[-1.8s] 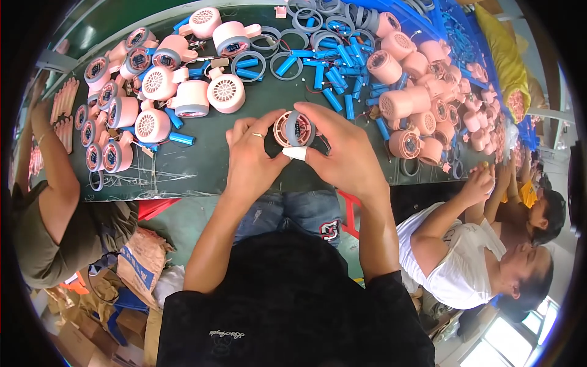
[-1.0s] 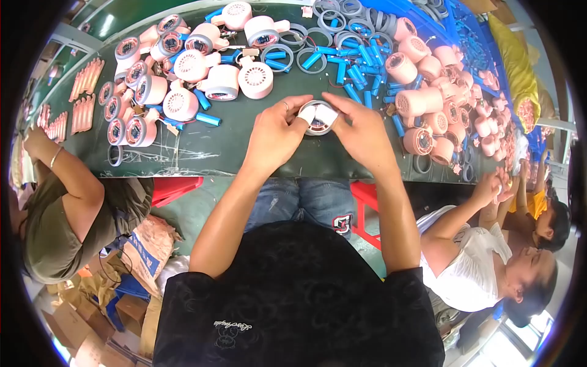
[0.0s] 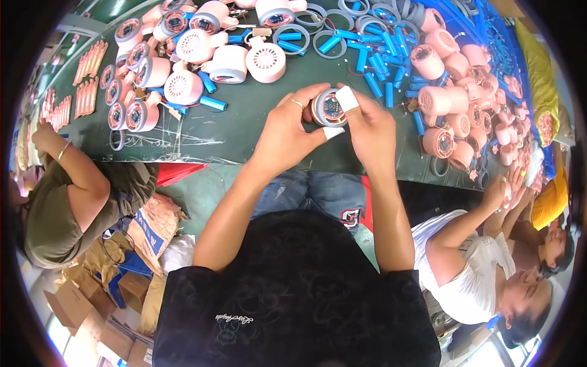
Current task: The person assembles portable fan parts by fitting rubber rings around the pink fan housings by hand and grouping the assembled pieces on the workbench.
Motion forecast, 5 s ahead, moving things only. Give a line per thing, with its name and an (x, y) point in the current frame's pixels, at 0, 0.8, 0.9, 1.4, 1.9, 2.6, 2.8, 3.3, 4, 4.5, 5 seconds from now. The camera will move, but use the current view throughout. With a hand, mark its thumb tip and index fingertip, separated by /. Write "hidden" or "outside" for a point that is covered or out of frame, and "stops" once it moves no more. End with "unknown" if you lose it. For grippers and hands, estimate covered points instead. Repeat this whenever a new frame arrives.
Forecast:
pink fan housing: (330, 107) (334, 107) (335, 107) (331, 109) (336, 102) (338, 97) (349, 101) (360, 128) (322, 110) (99, 24) hidden
grey rubber ring: (330, 107) (334, 107) (335, 107) (331, 108) (336, 102) (338, 97) (354, 98) (376, 129) (341, 106) hidden hidden
left hand: (333, 129)/(326, 88) (314, 123)/(317, 87) (317, 111)/(321, 85) (316, 115)/(321, 84) (325, 98)/(326, 82) (328, 85)/(325, 69) (337, 86)/(340, 79) (338, 92)/(352, 112) (309, 89)/(325, 94) (95, 38)/(87, 36) (92, 42)/(90, 37)
right hand: (345, 103)/(342, 90) (330, 122)/(333, 84) (332, 123)/(335, 82) (348, 109)/(341, 95) (343, 89)/(337, 86) (352, 97)/(341, 77) (364, 98)/(352, 83) (384, 130)/(385, 100) (405, 135)/(383, 113) (390, 205)/(386, 196) (386, 265)/(387, 257)

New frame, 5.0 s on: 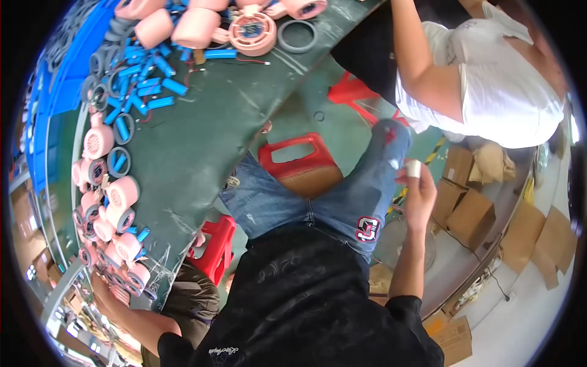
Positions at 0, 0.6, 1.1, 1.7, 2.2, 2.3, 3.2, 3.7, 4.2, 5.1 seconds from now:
grey rubber ring: hidden hidden hidden (341, 153) (283, 155) (291, 153) (220, 82) (229, 90) (173, 69) (185, 142)
pink fan housing: (127, 28) (127, 28) (127, 28) (127, 28) (127, 28) (127, 28) (127, 28) (131, 24) (138, 160) (158, 162)
left hand: (94, 269)/(90, 268) (234, 207)/(215, 170) (236, 186)/(225, 139) (256, 180)/(241, 135) (193, 112)/(171, 87) (169, 74)/(142, 61) (136, 44)/(112, 42) (137, 30)/(134, 3) (114, 146)/(138, 125) (183, 169)/(138, 152)
right hand: (407, 168)/(402, 157) (297, 136)/(300, 134) (229, 164)/(226, 155) (337, 167)/(340, 159) (303, 171)/(293, 153) (312, 176)/(301, 156) (233, 107)/(233, 96) (242, 112)/(244, 100) (207, 59)/(175, 50) (208, 163)/(181, 136)

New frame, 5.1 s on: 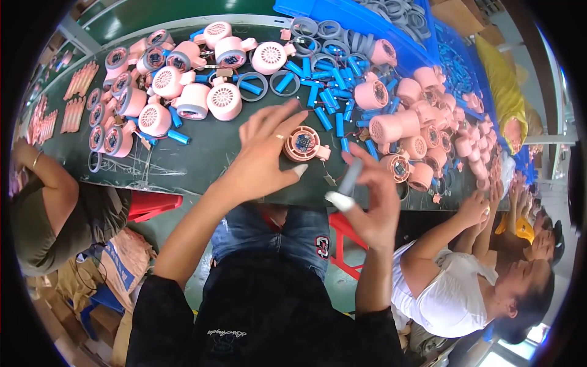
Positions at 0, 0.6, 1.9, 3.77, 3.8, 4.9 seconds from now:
grey rubber ring: (349, 178) (337, 185) (336, 166) (307, 147) stops
pink fan housing: (302, 144) (302, 143) (302, 143) (308, 152) (307, 153) (315, 152)
left hand: (298, 168)/(306, 120) (327, 178)/(336, 170) (307, 178)/(307, 151) (297, 153)/(306, 129) (297, 153)/(307, 130) (302, 153)/(313, 128)
right hand: (335, 198)/(359, 177) (331, 169)/(332, 147) (323, 192)/(343, 139) (317, 168)/(311, 130) (316, 168)/(311, 131) (326, 152)/(325, 137)

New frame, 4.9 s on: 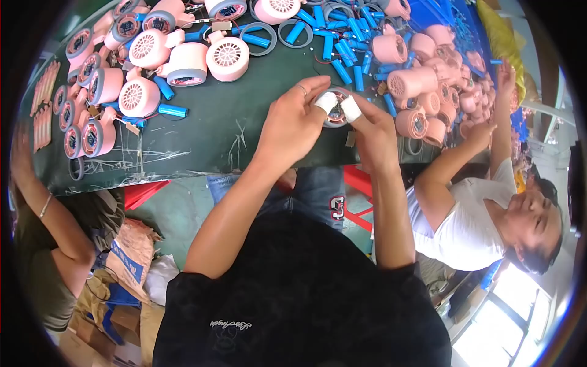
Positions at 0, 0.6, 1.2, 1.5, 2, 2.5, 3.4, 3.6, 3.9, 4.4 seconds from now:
grey rubber ring: (336, 107) (335, 102) (379, 121) (343, 112) (130, 39) (125, 1) (92, 24) stops
pink fan housing: (336, 108) (334, 102) (366, 120) (335, 112) (131, 41) (128, 4) (96, 25) stops
pink fan housing: (389, 48) (389, 48) (389, 48) (389, 48) (374, 46) (446, 78) (343, 122) stops
pink fan housing with grille: (277, 6) (277, 6) (277, 6) (277, 6) (277, 6) (277, 6) (259, 15) (224, 28) (185, 45) (167, 40)
pink fan housing with grille: (227, 58) (227, 58) (227, 58) (227, 58) (227, 58) (227, 58) (228, 57) (199, 59) (162, 74) (135, 81)
left hand: (317, 109)/(325, 82) (325, 105)/(320, 76) (357, 90)/(346, 97) (329, 95)/(324, 94) (152, 43)/(135, 11) outside (249, 74)/(237, 27) (225, 73)/(204, 36) (189, 85)/(168, 49) (162, 70)/(146, 33)
right hand: (343, 107)/(339, 91) (350, 100)/(339, 85) (374, 114)/(373, 95) (359, 106)/(355, 90) (382, 55)/(385, 28) (434, 88)/(447, 58) outside (201, 8)/outside (165, 24)/(159, 5) outside

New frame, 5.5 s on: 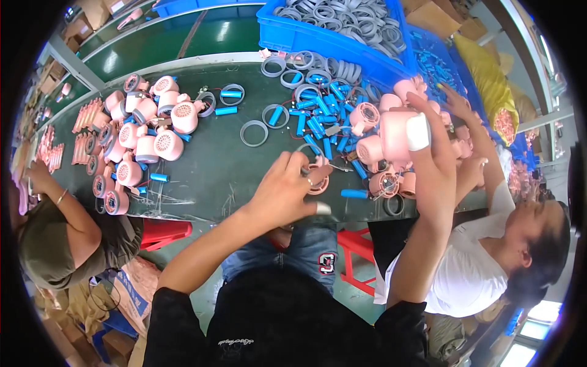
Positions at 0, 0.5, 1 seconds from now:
pink fan housing: (316, 178) (294, 169) (285, 169)
pink fan housing: (400, 136) (297, 123) (297, 123)
grey rubber ring: (232, 95) (253, 87) (316, 167)
left hand: (316, 200)/(328, 166) (261, 117)/(277, 92) (315, 206)/(335, 170)
right hand: (410, 130)/(413, 97) (289, 182)/(296, 141) (310, 200)/(315, 144)

